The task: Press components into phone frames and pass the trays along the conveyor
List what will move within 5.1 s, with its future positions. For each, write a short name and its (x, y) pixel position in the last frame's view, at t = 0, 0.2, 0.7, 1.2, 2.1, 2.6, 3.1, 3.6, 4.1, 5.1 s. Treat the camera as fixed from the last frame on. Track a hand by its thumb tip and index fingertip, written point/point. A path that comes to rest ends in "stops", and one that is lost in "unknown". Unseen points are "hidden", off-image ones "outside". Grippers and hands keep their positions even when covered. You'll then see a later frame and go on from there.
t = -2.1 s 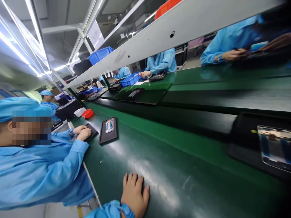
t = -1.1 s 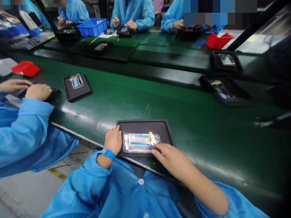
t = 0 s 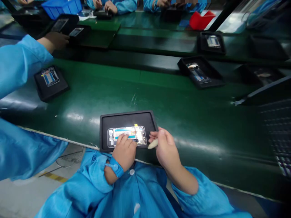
black tray with phone frame: (129, 131) (129, 131) (129, 131) (129, 131) (129, 131) (129, 131) (129, 131) (129, 131) (129, 131) (121, 121)
cream pen-shaped pressing tool: (154, 144) (151, 143) (146, 144) (146, 137) (141, 129) (138, 130) (139, 130) (138, 132) (147, 128) (179, 123)
left hand: (135, 145)/(137, 146) (135, 145)/(137, 145) (134, 145)/(137, 145) (134, 136)/(135, 131) (131, 134)/(134, 130) (131, 134)/(134, 131) (132, 134)/(134, 130) (132, 134)/(134, 131) (131, 132)/(134, 131) (101, 142)/(102, 141)
right hand: (159, 131)/(155, 130) (160, 137)/(157, 132) (151, 140)/(145, 138) (157, 127)/(151, 127) (149, 121)/(147, 118) (140, 125)/(136, 125) (145, 122)/(141, 123) (140, 126)/(137, 127) (156, 118)/(150, 120) (194, 115)/(190, 116)

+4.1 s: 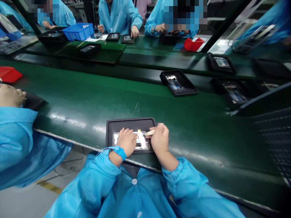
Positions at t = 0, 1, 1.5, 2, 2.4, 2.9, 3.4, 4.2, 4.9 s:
black tray with phone frame: (132, 136) (125, 126) (74, 97) stops
black tray with phone frame: (178, 83) (178, 83) (178, 83) (175, 87) (172, 92) (142, 151) (132, 147) (130, 147) (130, 147)
cream pen-shaped pressing tool: (150, 133) (180, 130) (178, 106) hidden hidden hidden hidden hidden (153, 146)
left hand: (135, 137)/(137, 136) (108, 145)/(108, 144) (119, 112)/(118, 109) (130, 114)/(129, 111) (126, 117)/(127, 118) (117, 147)/(114, 138) (127, 146)/(128, 141) (143, 151)/(143, 151) (141, 149)/(143, 149)
right hand: (158, 124)/(153, 126) (193, 122)/(189, 124) (184, 97)/(181, 100) unknown

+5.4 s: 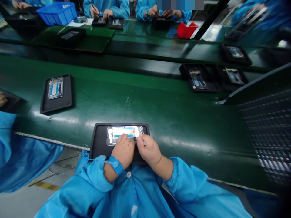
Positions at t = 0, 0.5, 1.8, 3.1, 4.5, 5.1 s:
black tray with phone frame: (121, 143) (121, 143) (121, 143) (121, 143) (93, 108) (51, 91)
cream pen-shaped pressing tool: (141, 140) (143, 138) (140, 128) (138, 126) (158, 120) (166, 116)
left hand: (133, 144)/(135, 144) (133, 132)/(134, 130) (131, 132)/(133, 129) (129, 131)/(132, 130) (56, 110)/(61, 112) (108, 122)/(105, 118)
right hand: (140, 136)/(137, 136) (150, 128)/(149, 126) (144, 122)/(144, 119) (144, 118)/(144, 117) (168, 110)/(164, 116) (166, 93)/(165, 93)

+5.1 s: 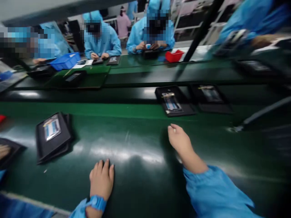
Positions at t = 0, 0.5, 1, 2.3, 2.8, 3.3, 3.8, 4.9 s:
black tray with phone frame: (174, 101) (174, 101) (164, 151) (139, 184) stops
cream pen-shaped pressing tool: (178, 157) hidden hidden (155, 209) (152, 207) (163, 205) (174, 203) (158, 203)
left hand: (110, 166)/(107, 160) (112, 165)/(110, 160) (113, 163)/(112, 159) (138, 201)/(138, 200) (141, 205)/(139, 204) (145, 208)/(145, 205) (144, 198)/(145, 197) (144, 200)/(146, 198)
right hand: (172, 128)/(171, 126) (185, 112)/(183, 113) (137, 167)/(139, 167) (147, 210)/(143, 201) (146, 207)/(145, 200) (150, 195)/(150, 188) (173, 180)/(172, 169) (165, 199)/(163, 188)

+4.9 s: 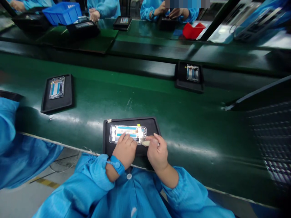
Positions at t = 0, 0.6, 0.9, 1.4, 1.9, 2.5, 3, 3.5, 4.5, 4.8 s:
black tray with phone frame: (132, 137) (132, 137) (132, 137) (132, 137) (132, 137) (132, 137) (132, 137) (131, 138) (69, 103) (52, 93)
cream pen-shaped pressing tool: (146, 143) (145, 140) (149, 136) (148, 135) (143, 129) (138, 129) (142, 128) (143, 126) (144, 135) (146, 132)
left hand: (134, 145)/(136, 145) (134, 143)/(136, 144) (136, 134)/(137, 128) (133, 133)/(132, 133) (133, 132)/(134, 130) (131, 132)/(135, 131) (132, 131)/(134, 130) (116, 122)/(116, 117) unknown
right hand: (152, 141)/(153, 134) (151, 130)/(147, 130) (159, 125)/(154, 125) (156, 121)/(150, 124) (148, 121)/(146, 119) (137, 125)/(133, 123) (150, 118)/(145, 120) (153, 115)/(150, 117) (150, 122)/(147, 126) (147, 116)/(146, 118)

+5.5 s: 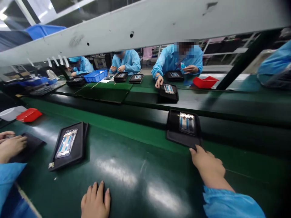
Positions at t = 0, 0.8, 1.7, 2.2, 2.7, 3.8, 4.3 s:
black tray with phone frame: (186, 197) outside outside outside stops
left hand: (104, 192)/(101, 183) outside/(106, 200) outside outside outside outside outside

